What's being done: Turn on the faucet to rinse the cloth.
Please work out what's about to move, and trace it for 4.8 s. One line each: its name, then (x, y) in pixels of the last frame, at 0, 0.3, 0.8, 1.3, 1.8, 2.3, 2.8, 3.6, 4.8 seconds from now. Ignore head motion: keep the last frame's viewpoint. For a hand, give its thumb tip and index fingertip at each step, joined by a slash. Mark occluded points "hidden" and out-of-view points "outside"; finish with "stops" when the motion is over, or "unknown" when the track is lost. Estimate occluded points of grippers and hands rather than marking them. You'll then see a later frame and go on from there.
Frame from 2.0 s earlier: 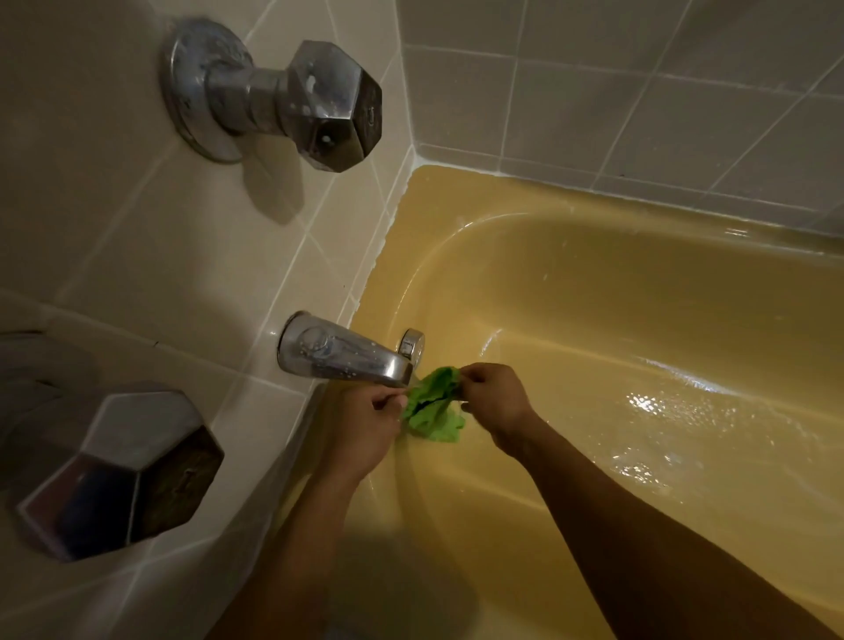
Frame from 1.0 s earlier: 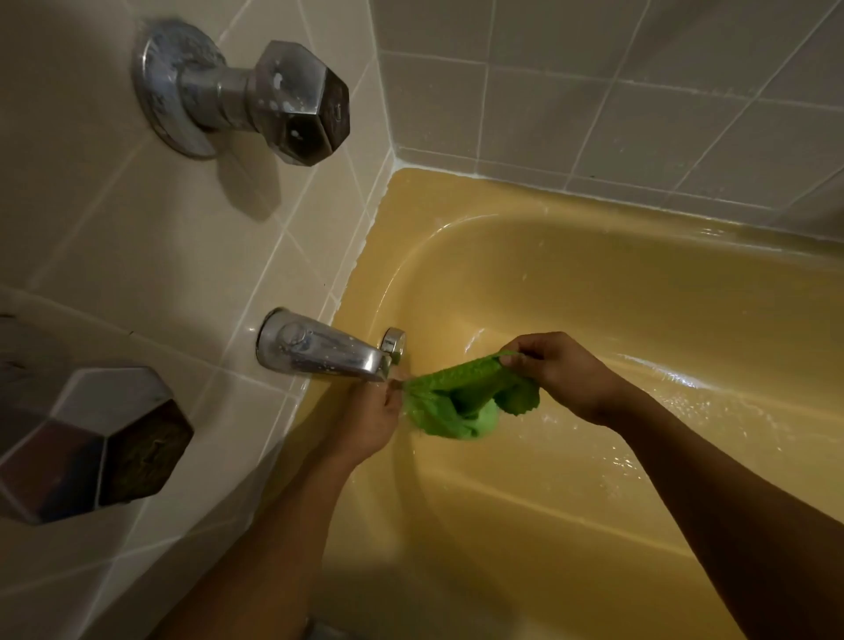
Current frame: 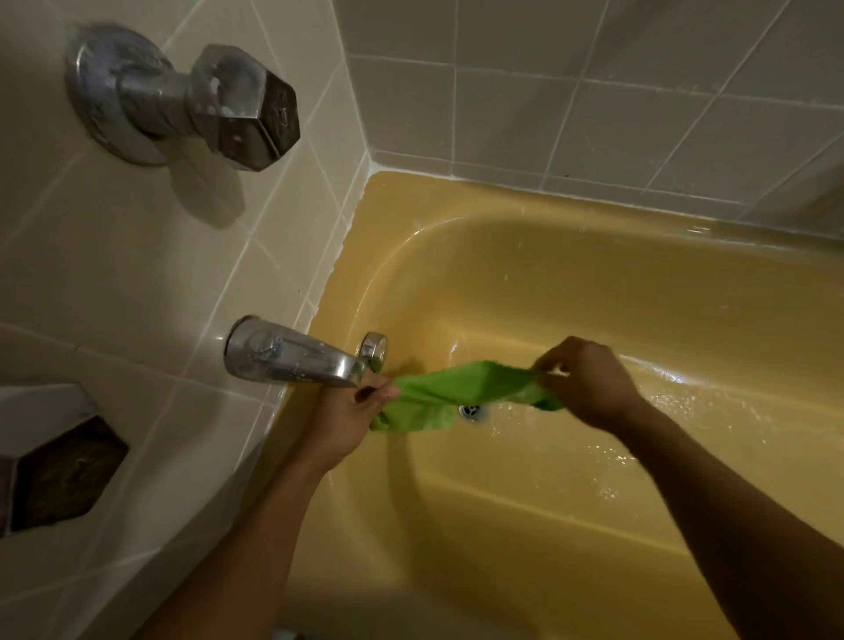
green cloth: (462, 389) (394, 424) (419, 384) (398, 411) (418, 402) (396, 432) (458, 383) (489, 381) (501, 381)
left hand: (390, 391)/(395, 388) (390, 388)/(395, 381) (382, 393)/(384, 388) (389, 388)/(389, 368) (385, 393)/(385, 383) (390, 395)/(394, 379) (404, 378)/(407, 369) (393, 386)/(389, 376) (382, 367)/(385, 370)
right hand: (539, 373)/(531, 363) (404, 406)/(395, 386) (454, 354)/(448, 356) (402, 396)/(393, 375) (444, 373)/(448, 370) (397, 395)/(400, 391) (494, 344)/(485, 342) (590, 330)/(587, 321) (616, 340)/(614, 332)

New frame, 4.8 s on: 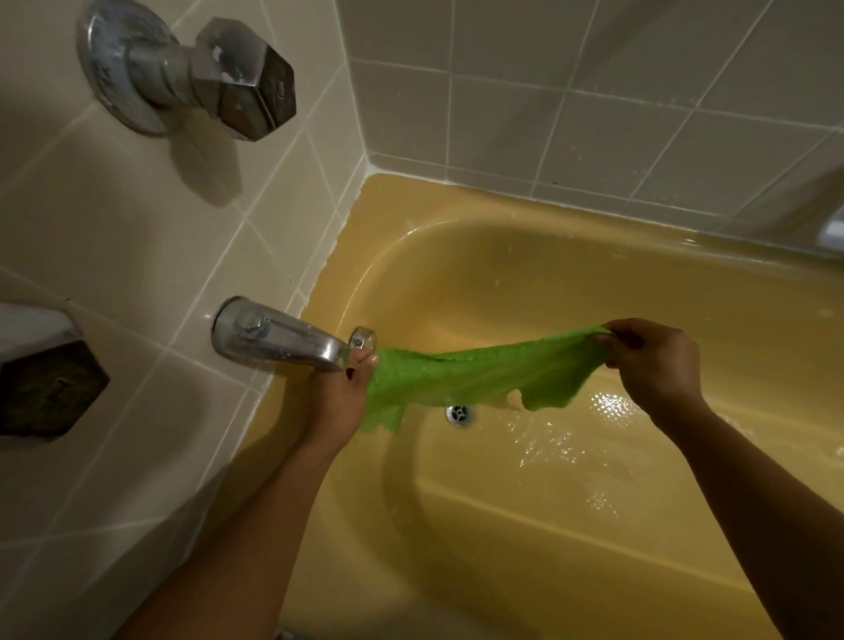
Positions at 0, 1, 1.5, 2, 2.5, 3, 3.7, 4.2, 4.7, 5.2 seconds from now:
green cloth: (485, 375) (512, 367) (484, 381) (406, 407) (368, 407) (377, 410) (400, 396) (405, 385) (372, 412) (379, 408)
left hand: (369, 359)/(372, 362) (382, 357)/(379, 371) (377, 361)/(379, 381) (351, 374)/(361, 379) (333, 377)/(340, 369) (339, 398)/(362, 376) (378, 381)/(373, 374) (358, 378)/(358, 386) (347, 375)/(351, 373) (348, 370)/(349, 360)
right hand: (598, 337)/(596, 330) (640, 323)/(643, 321) (587, 347)/(579, 338) (440, 369)/(434, 368) (362, 366)/(355, 375) (367, 373)/(365, 363) (434, 348)/(424, 348) (430, 346)/(424, 344) (354, 389)/(361, 361) (356, 380)/(360, 362)

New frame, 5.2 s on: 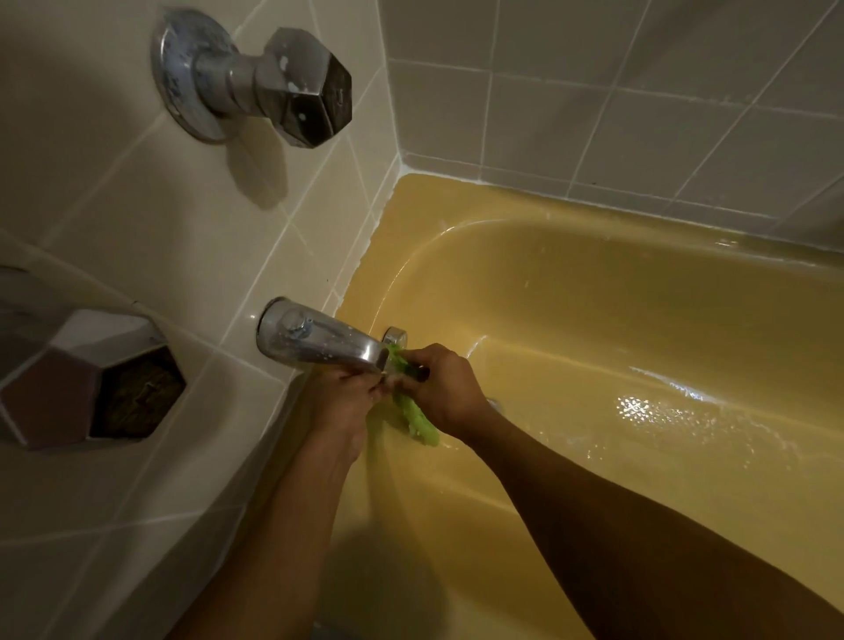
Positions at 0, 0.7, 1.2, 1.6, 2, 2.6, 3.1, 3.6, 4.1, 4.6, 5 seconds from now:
green cloth: (414, 409) (448, 412) outside hidden hidden hidden hidden hidden hidden hidden hidden
left hand: (384, 371)/(385, 361) (432, 398)/(438, 376) unknown
right hand: (392, 381)/(395, 362) (465, 390)/(451, 380) outside unknown

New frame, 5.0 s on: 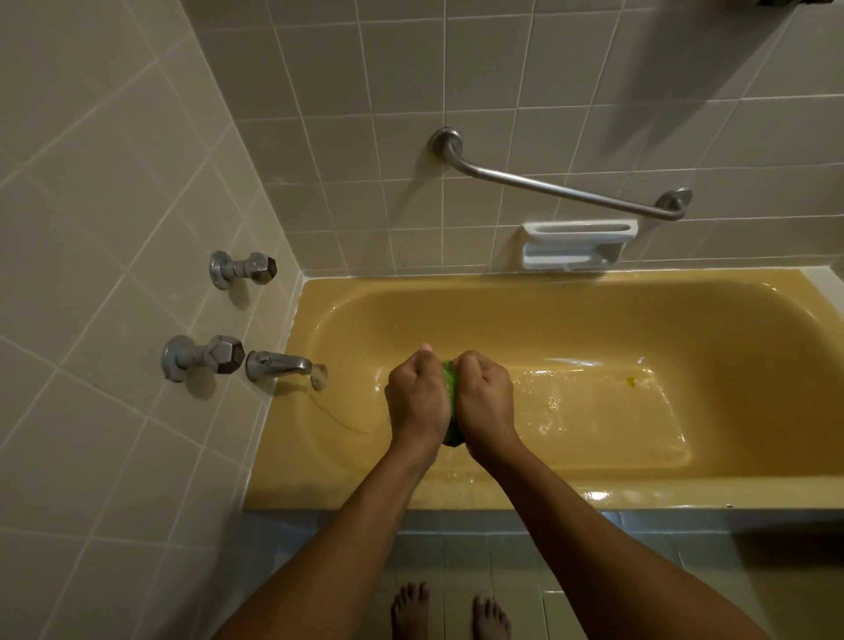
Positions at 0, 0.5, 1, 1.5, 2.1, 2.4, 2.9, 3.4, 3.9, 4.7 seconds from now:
green cloth: (451, 393) (450, 371) (442, 384) (449, 382) (418, 372) (389, 362) (350, 346) (298, 355) (298, 373) (305, 369)
left hand: (423, 347)/(437, 385) (412, 329)/(416, 339) (415, 338)/(442, 373) (419, 347)/(439, 378) (392, 352)/(387, 354) (373, 366)/(374, 354) (314, 351)/(321, 344) (279, 351)/(284, 346) (279, 379)/(283, 372) (284, 377)/(287, 367)
right hand: (463, 361)/(453, 386) (452, 346)/(467, 328) (436, 355)/(430, 376) (461, 358)/(460, 379) (438, 347)/(424, 336) (399, 338)/(412, 333) (374, 331)/(375, 316) (299, 295)/(295, 270) (259, 273)/(251, 250) (257, 257)/(265, 276)

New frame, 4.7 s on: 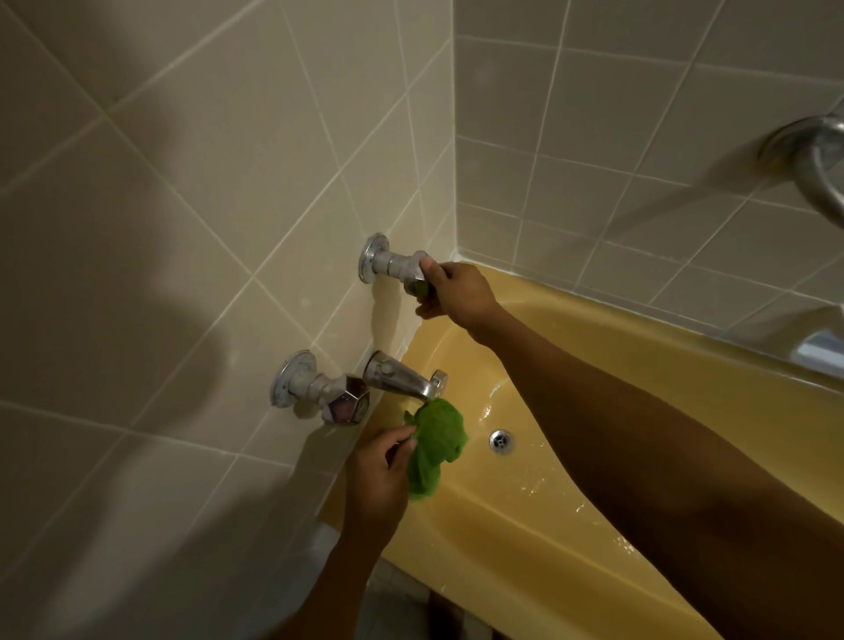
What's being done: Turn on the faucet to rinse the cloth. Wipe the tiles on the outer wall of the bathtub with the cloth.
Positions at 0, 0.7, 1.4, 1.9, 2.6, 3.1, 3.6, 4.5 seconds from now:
green cloth: (435, 441) (441, 441) (522, 462) outside outside outside outside outside
left hand: (406, 442)/(413, 427) (418, 437)/(424, 424) (500, 424)/(521, 421) (755, 580)/(781, 585) outside unknown
right hand: (423, 261)/(422, 284) (412, 281)/(416, 249) (567, 444)/(564, 397) outside unknown

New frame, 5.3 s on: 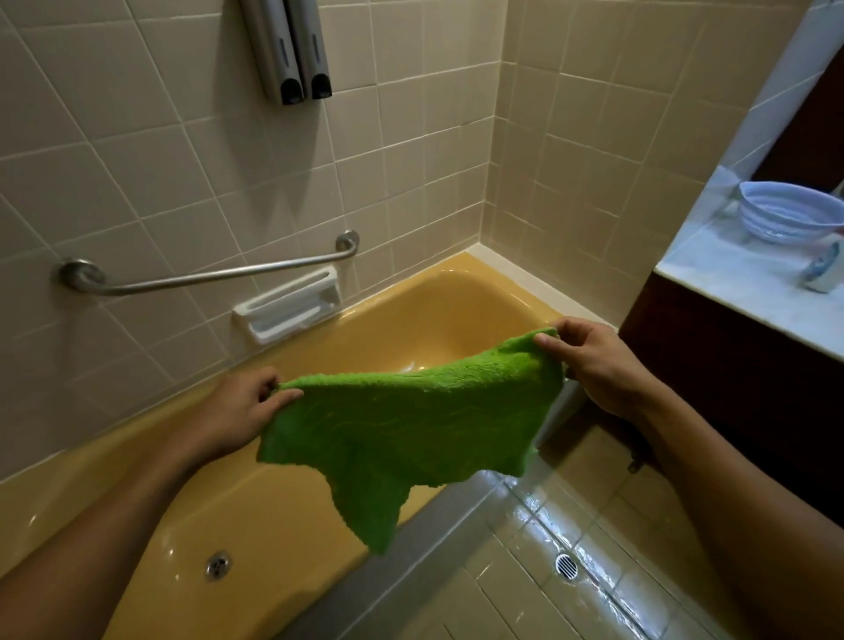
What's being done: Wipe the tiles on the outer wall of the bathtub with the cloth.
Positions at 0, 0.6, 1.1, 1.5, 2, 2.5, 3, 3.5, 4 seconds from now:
green cloth: (411, 426) (412, 458) (379, 483) (388, 468) (416, 453) (411, 413) (415, 409) (396, 387) (392, 405)
left hand: (299, 391)/(284, 405) (376, 423)/(376, 423) (374, 429)/(374, 426) (372, 418)/(375, 411) (399, 424)/(397, 421) (364, 414)/(358, 415) (336, 384)/(332, 377) (317, 359)/(311, 334) (344, 348)/(352, 348)
right hand: (537, 340)/(535, 343) (415, 388)/(415, 383) (394, 450)/(390, 424) (405, 424)/(395, 413) (428, 384)/(415, 371) (460, 358)/(447, 344) (477, 334)/(470, 325) (477, 318)/(469, 316) (437, 331)/(435, 331)

